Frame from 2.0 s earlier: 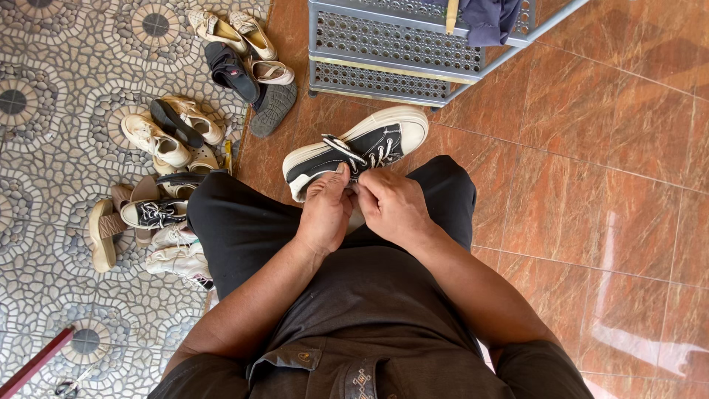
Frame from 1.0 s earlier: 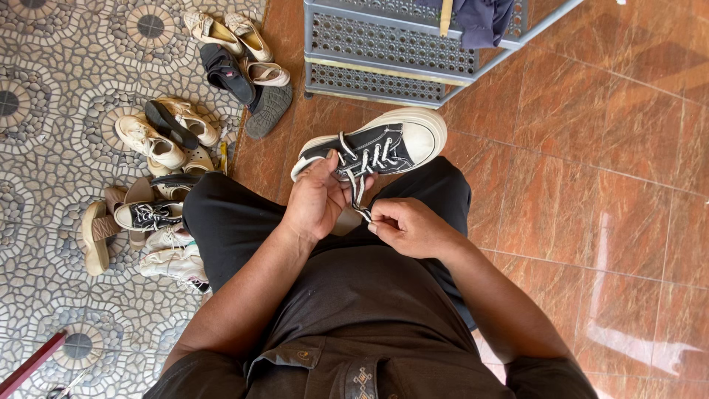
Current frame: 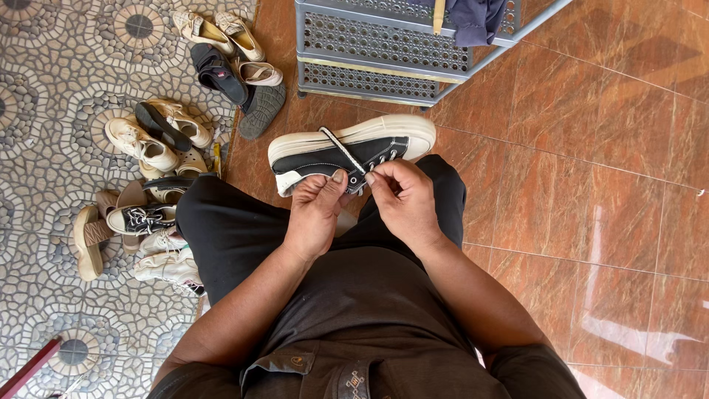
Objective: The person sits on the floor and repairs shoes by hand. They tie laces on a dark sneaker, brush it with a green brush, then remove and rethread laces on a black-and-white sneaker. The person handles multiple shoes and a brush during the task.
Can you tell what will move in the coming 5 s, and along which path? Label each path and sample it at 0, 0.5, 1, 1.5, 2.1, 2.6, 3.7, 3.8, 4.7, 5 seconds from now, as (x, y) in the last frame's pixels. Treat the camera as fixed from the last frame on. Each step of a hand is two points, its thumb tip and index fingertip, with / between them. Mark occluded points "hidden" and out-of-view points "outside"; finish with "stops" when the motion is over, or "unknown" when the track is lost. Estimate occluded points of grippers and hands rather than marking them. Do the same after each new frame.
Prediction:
black-and-white sneaker: (351, 154) (343, 158) (349, 160) (352, 165) (348, 161) (348, 166) (326, 158) (326, 158) (356, 159) (358, 160)
black-and-white shoelace: (357, 164) (359, 173) (369, 176) (369, 179) (367, 177) (373, 184) (366, 162) (367, 176) (354, 166) (348, 162)
left hand: (339, 177)/(346, 187) (340, 174)/(347, 191) (347, 179)/(346, 199) (350, 186)/(354, 200) (348, 180)/(343, 202) (342, 171)/(346, 186) (318, 167)/(326, 176) (317, 167)/(324, 177) (323, 168)/(336, 171) (325, 171)/(340, 177)
right hand: (368, 176)/(376, 182) (365, 186)/(370, 185) (397, 178)/(397, 179) (377, 187)/(382, 197) (367, 189)/(369, 190) (362, 203)/(357, 189) (404, 181)/(394, 194) (401, 182)/(398, 198) (361, 187)/(360, 175) (356, 185)/(360, 183)

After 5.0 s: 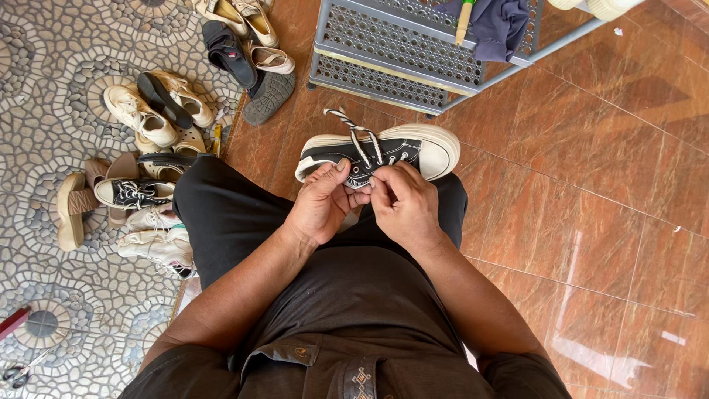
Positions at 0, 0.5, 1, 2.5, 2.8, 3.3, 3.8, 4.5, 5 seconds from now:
black-and-white sneaker: (377, 155) (367, 161) (365, 156) (367, 143) (352, 131) (367, 152) (350, 129) (370, 156) (372, 160)
black-and-white shoelace: (368, 155) (372, 169) (368, 177) (377, 156) (357, 173) (375, 185) (360, 176) (388, 166) (385, 164)
left hand: (342, 162)/(356, 169) (347, 162)/(361, 170) (340, 151)/(345, 163) (346, 146)/(354, 155) (325, 132)/(332, 142) (348, 150)/(353, 167) (309, 123)/(316, 133) (352, 160)/(362, 174) (346, 161)/(357, 172)
right hand: (373, 179)/(377, 178) (368, 200)/(375, 196) (377, 204)/(378, 200) (372, 184)/(380, 188) (364, 241)/(369, 239) (365, 198)/(374, 208) (362, 222)/(369, 220) (401, 173)/(401, 173) (386, 180)/(388, 181)

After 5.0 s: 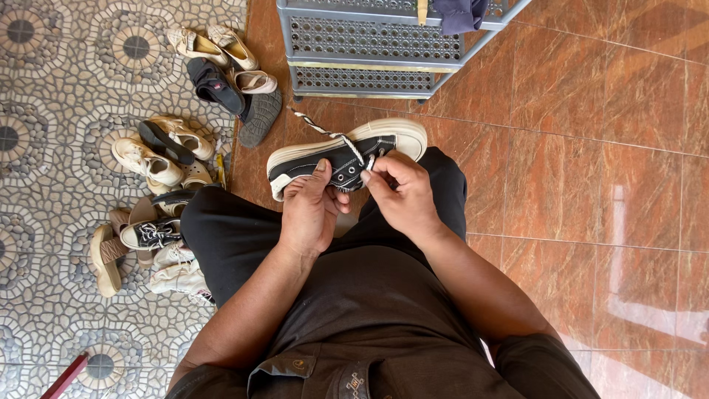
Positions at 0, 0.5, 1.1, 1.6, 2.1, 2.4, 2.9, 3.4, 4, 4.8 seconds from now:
black-and-white sneaker: (346, 157) (343, 156) (340, 151) (333, 159) (327, 159) (297, 161) (331, 168) (335, 161) (333, 169) (319, 152)
black-and-white shoelace: (361, 158) (369, 172) (380, 141) (382, 158) (413, 136) (389, 159) (334, 139) (347, 154) (348, 190) (345, 181)
left hand: (321, 163)/(334, 172) (317, 160)/(332, 168) (308, 153)/(325, 160) (320, 164)/(337, 175) (317, 164)/(332, 174) (300, 164)/(313, 175) (300, 163)/(313, 167) (303, 167)/(320, 169) (296, 162)/(311, 166) (287, 152)/(305, 157)
right hand: (366, 174)/(368, 174) (361, 191)/(363, 177) (380, 182)/(378, 154) (409, 162)/(413, 164) (474, 119)/(466, 124) (426, 149)/(428, 164) (371, 155)/(365, 149) (354, 175)/(353, 174) (361, 214)/(356, 213) (356, 209)/(354, 200)

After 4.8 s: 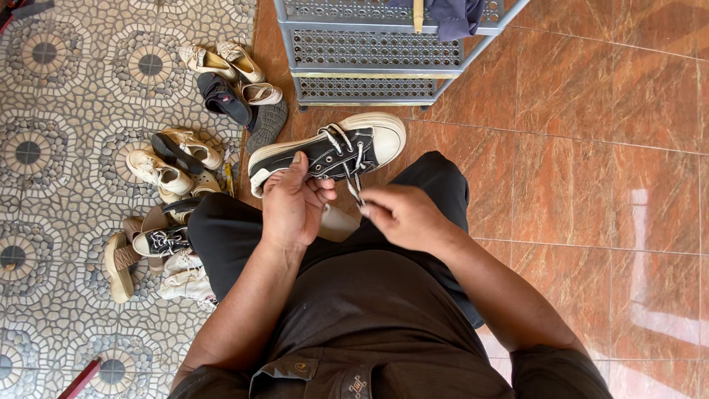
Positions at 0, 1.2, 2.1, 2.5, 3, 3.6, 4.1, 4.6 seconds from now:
black-and-white sneaker: (328, 152) (334, 153) (340, 163) (336, 167) (339, 164) (333, 162) (338, 163) (329, 166)
black-and-white shoelace: (353, 181) (358, 179) (374, 163) (375, 165) (372, 169) (385, 168) (395, 167) (389, 157)
left hand: (297, 152)/(314, 157) (303, 152)/(320, 156) (323, 167)/(340, 173) (324, 167)/(341, 175) (319, 166)/(337, 171) (315, 163)/(336, 174) (327, 170)/(348, 178) (329, 168)/(347, 180)
right hand: (364, 208)/(363, 200) (353, 219)/(358, 223) (380, 170)/(381, 175) (379, 174)/(383, 178) (367, 184)/(370, 183) (416, 154)/(411, 145) (381, 178)/(379, 170) (395, 163)/(394, 171)

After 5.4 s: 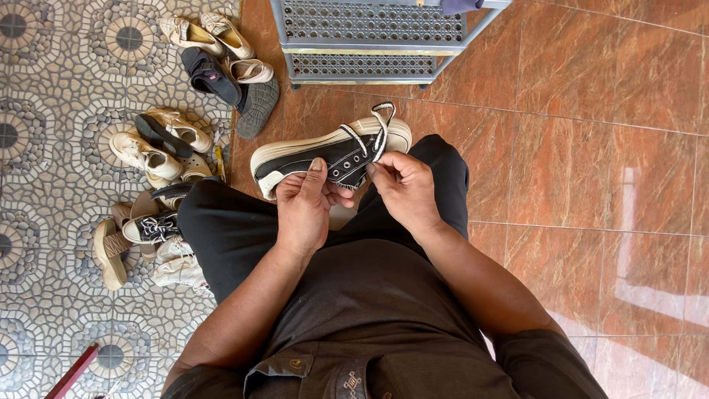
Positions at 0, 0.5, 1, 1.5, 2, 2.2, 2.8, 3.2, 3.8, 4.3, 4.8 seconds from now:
black-and-white sneaker: (330, 157) (316, 156) (331, 156) (323, 162) (276, 124) (296, 128) (292, 129) (247, 95) (378, 173) (386, 185) (378, 179)
black-and-white shoelace: (377, 139) (468, 92) (353, 136) (345, 176) (324, 170) (324, 121) (337, 187) (346, 167) (502, 187) (414, 180) (402, 169)
left hand: (316, 160)/(336, 168) (302, 155)/(319, 164) (300, 154)/(318, 159) (285, 148)/(302, 154) (234, 130)/(251, 129) (263, 137)/(282, 137) (259, 133)/(276, 134) (211, 116)/(230, 114) (359, 172)/(374, 181) (370, 173)/(377, 178) (355, 164)/(346, 157)
right hand: (370, 168)/(371, 172) (552, 72)/(547, 97) (382, 161)/(375, 152) (351, 208)/(355, 207) (373, 222)/(366, 207) (368, 182)/(368, 171) (376, 250)/(382, 250) (412, 238)/(415, 241) (610, 202)/(604, 197) (439, 183)/(444, 184) (416, 183)/(421, 180)

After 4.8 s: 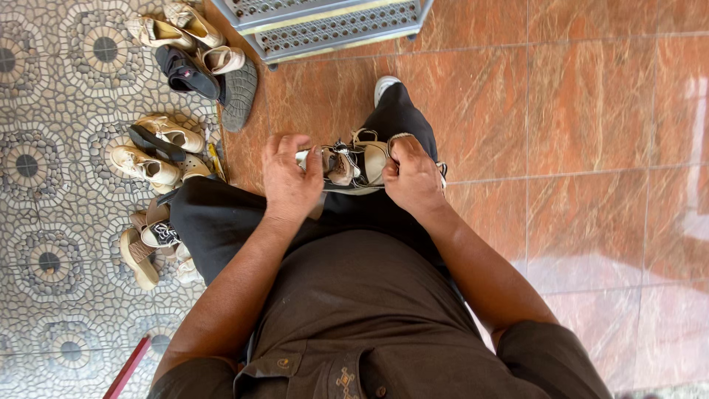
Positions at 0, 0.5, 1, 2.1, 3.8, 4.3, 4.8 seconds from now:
black-and-white sneaker: (348, 166) (350, 191) (388, 181) (412, 169) (404, 179) (411, 171) (411, 171)
black-and-white shoelace: (374, 150) (380, 157) (403, 136) (393, 136) (484, 185) (509, 170) (496, 192)
left hand: (318, 155)/(308, 149) (312, 197)/(321, 186) (362, 182)/(363, 169) (406, 187)/(404, 177) (394, 142)/(400, 128) (365, 82)/(379, 85) (400, 91)/(430, 86)
right hand: (392, 163)/(396, 159) (408, 147)/(413, 148) (435, 145)/(440, 150) (428, 162)/(426, 170) (604, 160)/(601, 149) unknown

